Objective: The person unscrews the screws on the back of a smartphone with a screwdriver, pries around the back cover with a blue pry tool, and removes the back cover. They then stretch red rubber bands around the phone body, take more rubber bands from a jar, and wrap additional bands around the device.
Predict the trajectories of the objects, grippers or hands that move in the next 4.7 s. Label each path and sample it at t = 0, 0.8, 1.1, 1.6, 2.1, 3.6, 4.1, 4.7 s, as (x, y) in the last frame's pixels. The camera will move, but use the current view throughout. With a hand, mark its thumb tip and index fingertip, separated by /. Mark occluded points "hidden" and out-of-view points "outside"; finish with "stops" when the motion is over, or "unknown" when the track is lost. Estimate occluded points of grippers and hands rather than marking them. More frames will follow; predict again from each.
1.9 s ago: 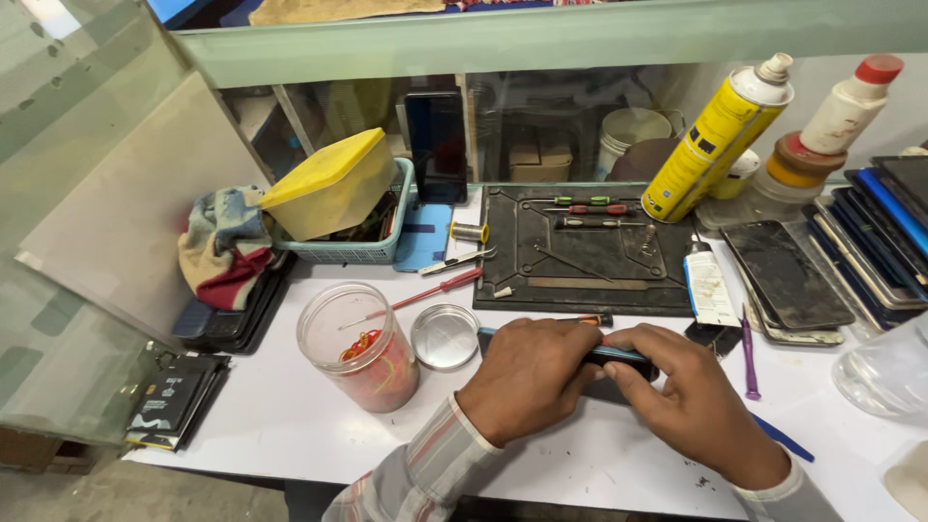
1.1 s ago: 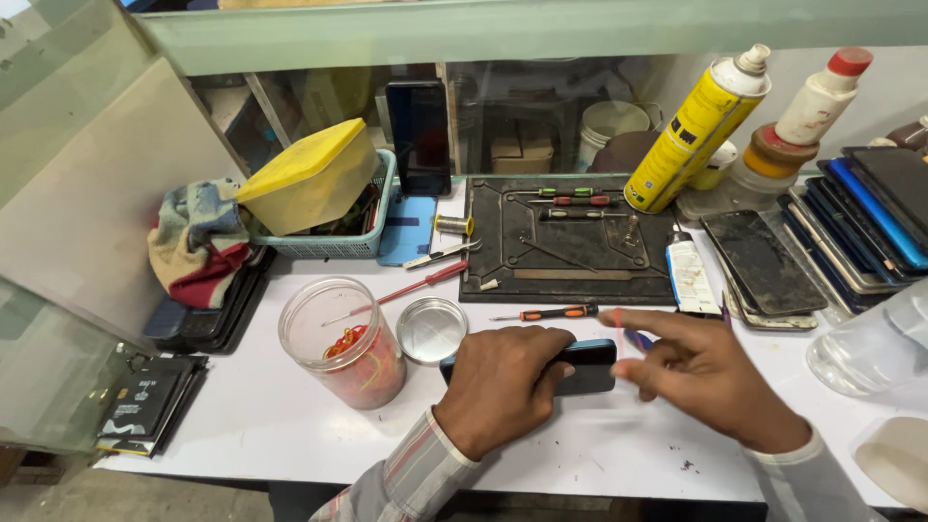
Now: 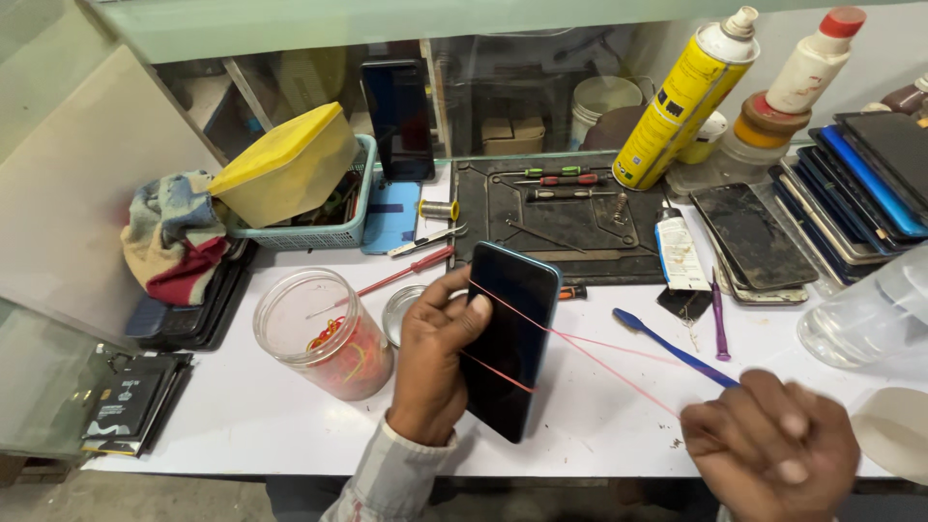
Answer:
blue smartphone with black screen: (508, 342) (546, 376) (536, 370) (520, 367) (527, 394) (541, 386) (548, 356) (550, 343)
red rubber band: (566, 338) (574, 378) (565, 368) (533, 325) (548, 346) (560, 339) (557, 312) (553, 298)
red rubber band: (499, 374) hidden hidden (502, 395) (508, 417) (525, 411) (541, 384) (552, 373)
left hand: (486, 300)/(485, 267) (549, 378)/(555, 342) (541, 369)/(556, 318) (508, 320)/(501, 305) (525, 341)/(523, 329) (536, 337)/(530, 322) (529, 315)/(523, 295) (528, 309)/(515, 274)
right hand: (804, 390)/(804, 425) (598, 350)/(561, 350) (565, 362)/(558, 374) (628, 340)/(619, 309) (584, 372)/(590, 323) (602, 361)/(606, 324) (609, 318)/(583, 343) (594, 319)/(574, 327)

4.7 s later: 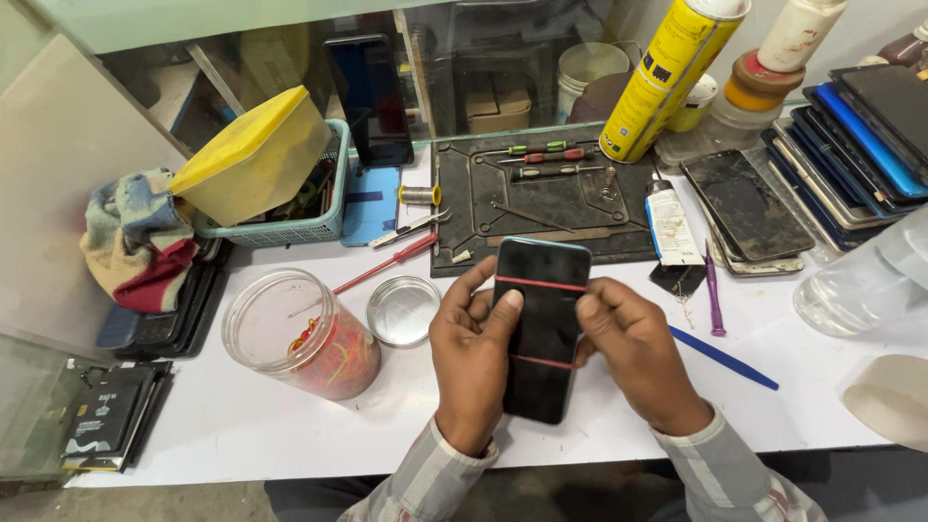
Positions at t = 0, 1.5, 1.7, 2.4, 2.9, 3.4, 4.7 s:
blue smartphone with black screen: (539, 331) (535, 314) (539, 306) (522, 304) (547, 320) (550, 325) (530, 317)
clear plastic jar of rubber bands: (302, 335) (302, 335) (302, 335) (302, 335) (302, 335) (302, 335) (343, 341)
red rubber band: (541, 284) (531, 301) (537, 258) (511, 255) (541, 278) (553, 278) (535, 276)
left hand: (514, 297)/(500, 261) (511, 361)/(505, 354) (520, 363)/(517, 318) (515, 363)/(499, 312) (535, 381)/(524, 325) (539, 381)/(531, 322) (389, 359)/(285, 307)
right hand: (584, 304)/(564, 312) (558, 358)/(563, 354) (564, 362)/(573, 378) (562, 373)/(574, 309) (574, 324)/(582, 275) (581, 312)/(569, 290) (547, 285)/(549, 262)

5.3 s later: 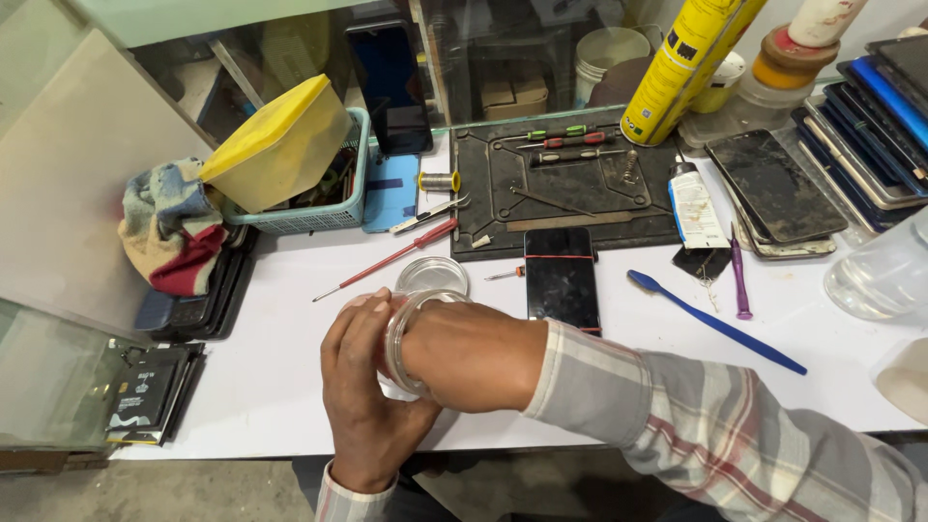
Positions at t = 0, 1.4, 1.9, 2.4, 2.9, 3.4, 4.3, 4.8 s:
clear plastic jar of rubber bands: (409, 342) (368, 318) (330, 312) stops
yellow rubber band: hidden (393, 312) (419, 288) (506, 321) (620, 269) (604, 281) (599, 306) (616, 298)
yellow rubber band: hidden hidden (400, 297) (487, 330) (357, 289) hidden hidden hidden
left hand: (453, 371)/(387, 302) (415, 346)/(313, 288) (369, 335)/(253, 277) (480, 342)/(487, 316) (360, 303)/(348, 290) (332, 274)/(294, 247) (566, 294)/(566, 302) (554, 287)/(517, 267)
right hand: (429, 377)/(412, 371) (418, 306)/(405, 290) (455, 280)/(447, 276) (538, 308)/(525, 309) (653, 265)/(639, 272) (636, 278)/(624, 280) (665, 268)/(670, 312) (587, 305)/(607, 313)

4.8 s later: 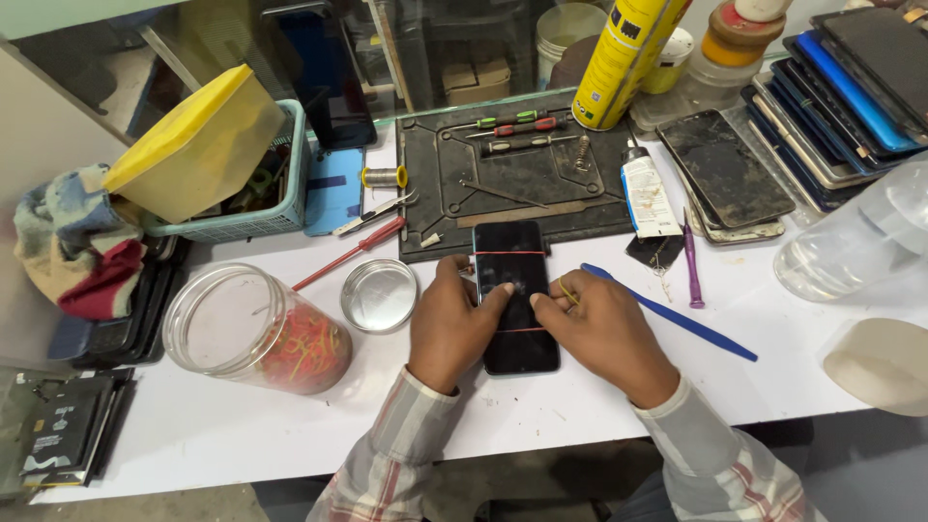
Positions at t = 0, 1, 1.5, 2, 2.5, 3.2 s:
blue smartphone with black screen: (515, 297) (504, 302) (525, 306) (516, 298) (474, 294) (473, 284)
red rubber band: (510, 252) (497, 263) (511, 310) (505, 310) (465, 281) (438, 246)
red rubber band: (519, 329) (514, 354) (522, 341) (516, 339) (510, 338) (513, 330)
yellow rubber band: (568, 294) (573, 289) (571, 278) (527, 307) (476, 291) (473, 282)
left hand: (504, 286)/(467, 266) (485, 301)/(487, 279) (502, 325)/(493, 309) (492, 325)/(489, 314) (460, 314)/(460, 287) (447, 287)/(456, 285)
right hand: (539, 303)/(560, 309) (550, 318)/(551, 272) (557, 319)/(541, 255) (508, 340)/(499, 302) (506, 362)/(504, 342) (547, 355)/(535, 322)

